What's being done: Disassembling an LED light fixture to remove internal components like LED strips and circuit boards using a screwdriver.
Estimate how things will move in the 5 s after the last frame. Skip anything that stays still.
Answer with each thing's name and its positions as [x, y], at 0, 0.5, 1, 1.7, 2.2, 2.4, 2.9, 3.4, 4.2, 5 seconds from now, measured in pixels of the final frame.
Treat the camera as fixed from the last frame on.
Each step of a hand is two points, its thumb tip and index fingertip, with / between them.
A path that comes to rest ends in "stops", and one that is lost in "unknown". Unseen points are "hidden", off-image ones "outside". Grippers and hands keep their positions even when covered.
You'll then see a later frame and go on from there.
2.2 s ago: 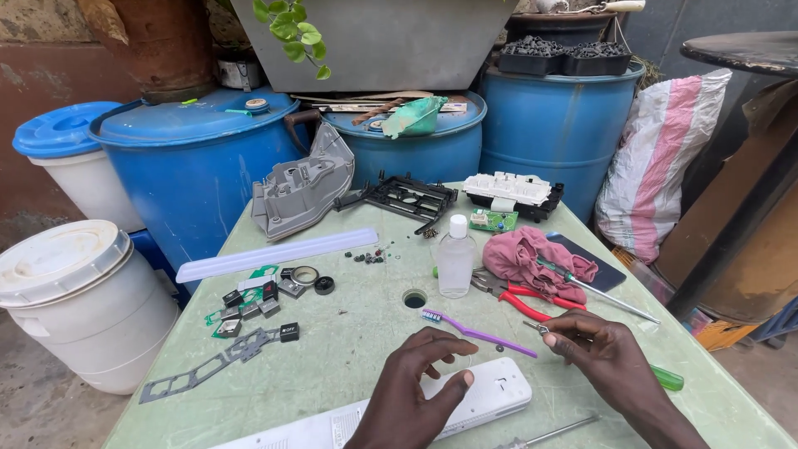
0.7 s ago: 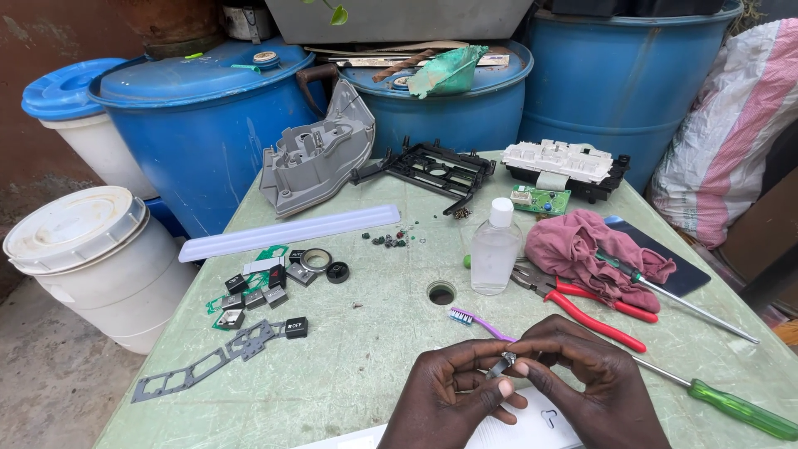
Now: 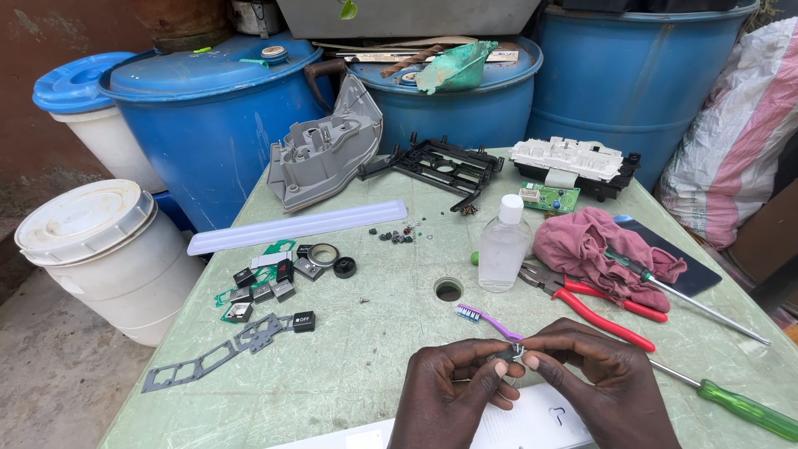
small dark curved magnet: [509, 354] [508, 359] [499, 362] [491, 357] [494, 361] [495, 362] [495, 363] [490, 362] [499, 359] [472, 343]
left hand: [506, 363]/[514, 348] [503, 363]/[515, 354] [518, 369]/[523, 351] [504, 368]/[510, 356] [507, 372]/[512, 359] [508, 372]/[511, 359] [508, 372]/[512, 357] [500, 373]/[513, 347] [499, 364]/[512, 355] [468, 343]/[480, 339]
right hand: [529, 363]/[518, 347] [525, 371]/[520, 365] [521, 376]/[515, 375] [565, 367]/[560, 373] [587, 407]/[585, 412] [584, 408]/[586, 413] [585, 407]/[582, 407] [509, 360]/[485, 348] [517, 356]/[510, 358] [500, 406]/[502, 409]

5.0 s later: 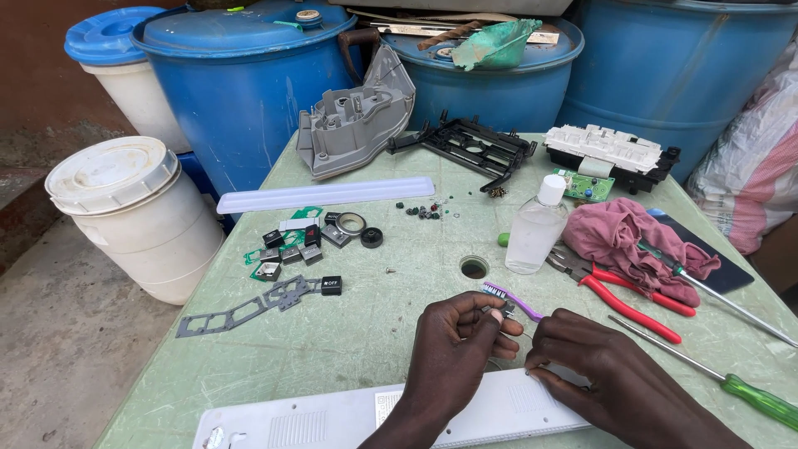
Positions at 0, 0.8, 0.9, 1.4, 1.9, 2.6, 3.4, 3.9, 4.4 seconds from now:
small dark curved magnet: [503, 312] [511, 315] [517, 318] [520, 319] [518, 320] [515, 314] [518, 310] [523, 316] [441, 294]
left hand: [499, 311]/[510, 309] [510, 316]/[520, 313] [514, 318]/[522, 315] [520, 324]/[531, 319] [519, 323]/[528, 318] [515, 319]/[521, 313] [515, 315]/[521, 311] [520, 323]/[526, 318] [438, 301]/[444, 297]
right hand: [528, 372]/[528, 376] [542, 330]/[537, 319] [535, 332]/[531, 324] [538, 327]/[529, 329] [546, 319]/[539, 320] [547, 418]/[549, 422] [540, 319]/[528, 312] [541, 318]/[532, 321] [468, 381]/[461, 388]

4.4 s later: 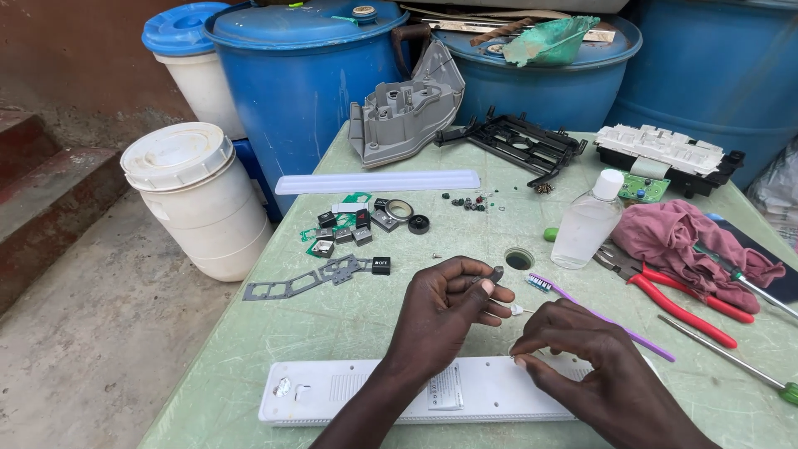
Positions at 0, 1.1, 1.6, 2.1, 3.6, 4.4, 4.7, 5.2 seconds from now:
small dark curved magnet: [495, 276] [474, 287] [481, 294] [477, 288] [476, 291] [491, 287] [484, 276] [494, 290]
long white LED light fixture: [449, 390] [449, 390] [449, 390] [449, 390] [449, 390] [449, 390] [449, 390] [479, 347]
left hand: [493, 282]/[498, 279] [470, 293]/[482, 290] [478, 297]/[486, 291] [477, 294]/[485, 291] [475, 296]/[480, 301] [489, 295]/[493, 295] [483, 283]/[487, 283] [491, 293]/[497, 295]
right hand: [520, 357]/[511, 364] [506, 321]/[496, 305] [489, 304]/[485, 300] [488, 301]/[480, 293] [515, 363]/[506, 371] unknown

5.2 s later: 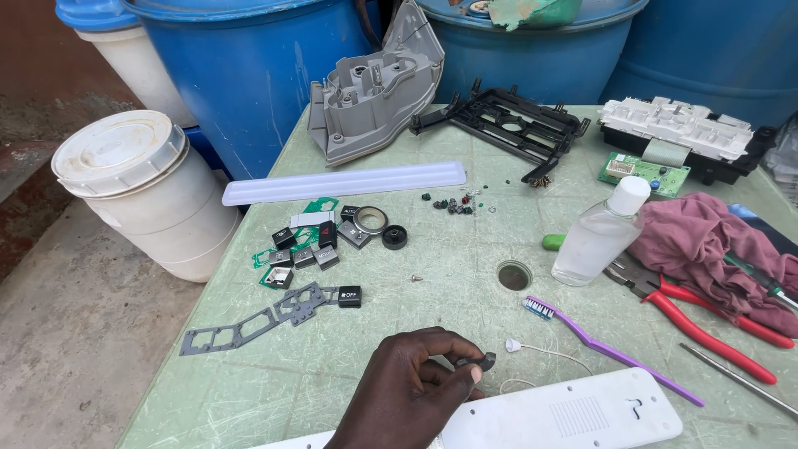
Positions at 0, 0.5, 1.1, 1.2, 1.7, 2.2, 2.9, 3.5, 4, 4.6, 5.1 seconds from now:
small dark curved magnet: [484, 362] [478, 363] [476, 370] [474, 367] [438, 332] [432, 332] [321, 325] [309, 323] [313, 326] [312, 326] [293, 341]
long white LED light fixture: [468, 430] outside outside stops
left hand: [479, 369]/[488, 368] [474, 371]/[480, 371] [472, 377]/[479, 378] [471, 375]/[478, 371] [436, 347]/[454, 327] [428, 348]/[447, 328] [314, 333]/[331, 322] [297, 337]/[319, 318] [302, 336]/[320, 321] [301, 337]/[322, 321] [278, 346]/[314, 341]
right hand: [548, 395]/[558, 424] [493, 448]/outside outside/[488, 448] outside/[494, 443] [456, 359]/[450, 349] [476, 347]/[472, 354] [396, 435]/[389, 444] outside outside outside [322, 370]/[316, 355]

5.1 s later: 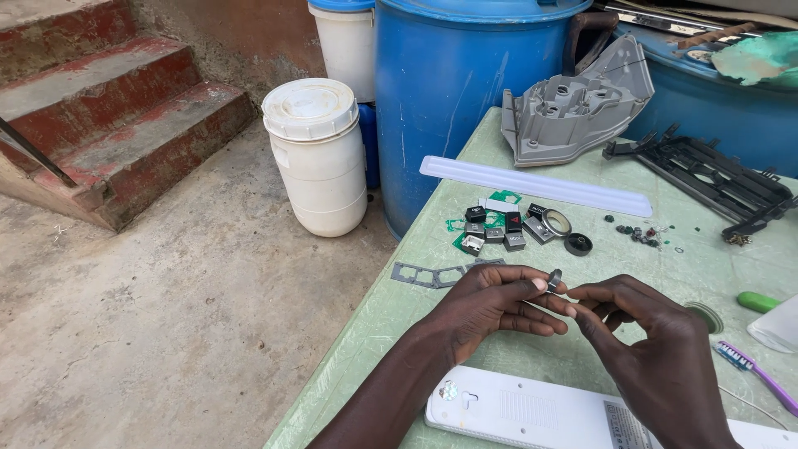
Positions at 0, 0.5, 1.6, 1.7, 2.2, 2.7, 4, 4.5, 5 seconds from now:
small dark curved magnet: [554, 281] [553, 295] [542, 283] [545, 284] [547, 287] [548, 287] [510, 249] stops
left hand: [548, 279]/[565, 288] [555, 287]/[568, 301] [542, 283]/[552, 295] [544, 284]/[552, 296] [546, 287]/[551, 301] [546, 286]/[553, 300] [513, 257]/[514, 258] stops
right hand: [575, 312]/[570, 299] [563, 305]/[552, 294] [530, 423]/[524, 423] [532, 423]/[525, 426] [529, 429]/[523, 429] [533, 429]/[524, 427] [526, 341]/[511, 344] [446, 391]/[447, 395] [444, 392]/[448, 395]

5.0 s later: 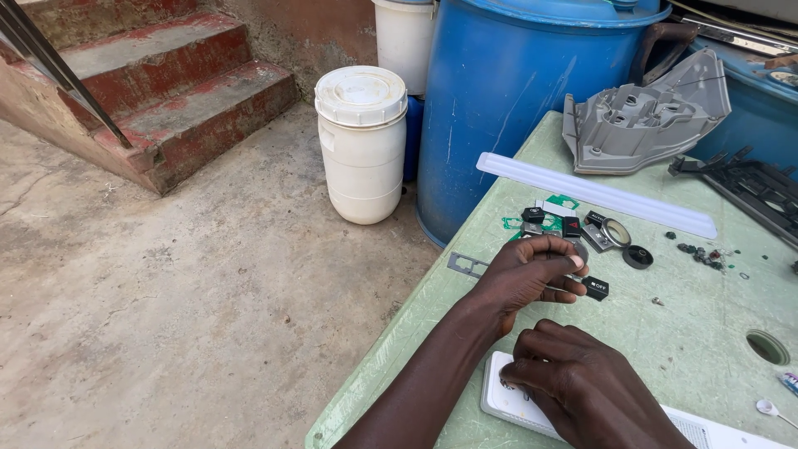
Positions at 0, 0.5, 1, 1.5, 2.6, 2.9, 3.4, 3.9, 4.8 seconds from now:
small dark curved magnet: [579, 253] [579, 253] [644, 334] outside outside stops
long white LED light fixture: [688, 433] [688, 433] [688, 433] outside outside outside [683, 433] [684, 435] [679, 430]
left hand: [581, 261]/[579, 258] [581, 261]/[582, 258] [636, 334]/[634, 320] [729, 401]/[733, 357] outside outside outside outside outside
right hand: [507, 380]/[508, 384] [508, 383]/[505, 379] [652, 354]/[653, 302] outside outside outside outside outside outside

